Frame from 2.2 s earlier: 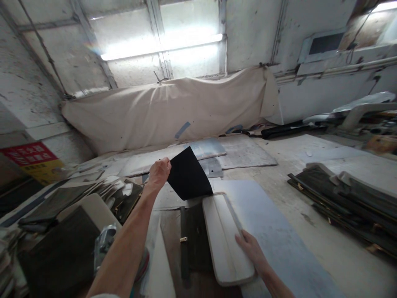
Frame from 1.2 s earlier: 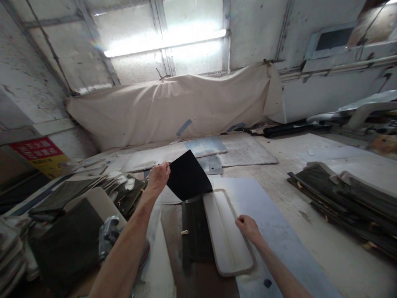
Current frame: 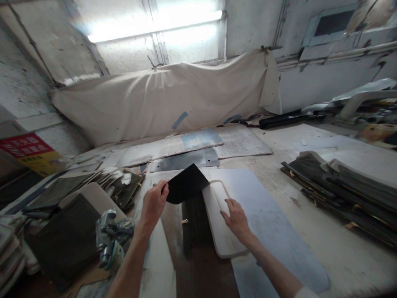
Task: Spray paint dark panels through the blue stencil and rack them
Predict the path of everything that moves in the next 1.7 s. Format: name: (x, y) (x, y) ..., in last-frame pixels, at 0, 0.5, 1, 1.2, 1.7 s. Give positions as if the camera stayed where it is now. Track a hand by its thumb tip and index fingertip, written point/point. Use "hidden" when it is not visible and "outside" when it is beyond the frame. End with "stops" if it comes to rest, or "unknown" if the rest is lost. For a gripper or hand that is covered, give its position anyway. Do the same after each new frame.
black masking sheet with white overspray: (186, 184) (163, 187) (177, 244) (179, 249) (173, 249)
beige-trimmed white and olive bag panel: (223, 218) (211, 225) (209, 231) (209, 233) (197, 230)
left hand: (166, 185)/(169, 184) (138, 191)/(144, 187) (170, 285)/(173, 291) outside outside
right hand: (223, 212)/(224, 203) (208, 222)/(211, 221) unknown

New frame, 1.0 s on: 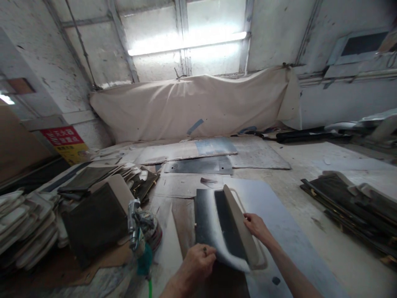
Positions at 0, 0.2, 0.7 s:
black masking sheet with white overspray: (214, 228) (210, 236) (202, 236)
beige-trimmed white and olive bag panel: (237, 225) (237, 227) (225, 223)
left hand: (210, 258)/(213, 264) (211, 285)/(206, 287) (206, 284)/(201, 283)

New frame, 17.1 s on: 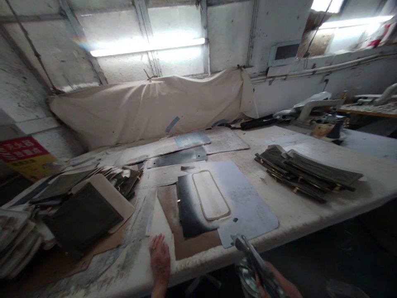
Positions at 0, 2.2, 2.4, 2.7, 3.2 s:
left hand: (165, 244)/(164, 237) (163, 243)/(162, 235) (164, 242)/(163, 235) (166, 241)/(165, 234) (167, 235)/(166, 229)

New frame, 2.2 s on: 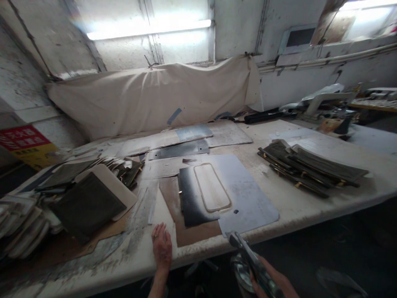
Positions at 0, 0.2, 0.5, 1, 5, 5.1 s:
metal spray gun with teal handle: hidden hidden hidden (268, 233) (188, 160) (191, 162)
left hand: (166, 232)/(165, 225) (167, 231)/(166, 225) (169, 230)/(168, 223) (170, 225)/(169, 219) unknown

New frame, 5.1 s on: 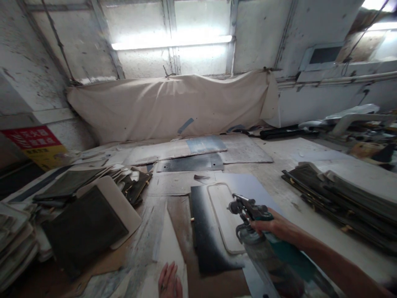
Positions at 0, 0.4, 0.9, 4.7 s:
metal spray gun with teal handle: (256, 225) (280, 244) (319, 272) hidden
left hand: (177, 280)/(178, 268) (183, 286)/(182, 272) (196, 289)/(194, 275) unknown
right hand: (252, 225)/(252, 225) (282, 249)/(282, 251) (329, 285)/(322, 281) unknown

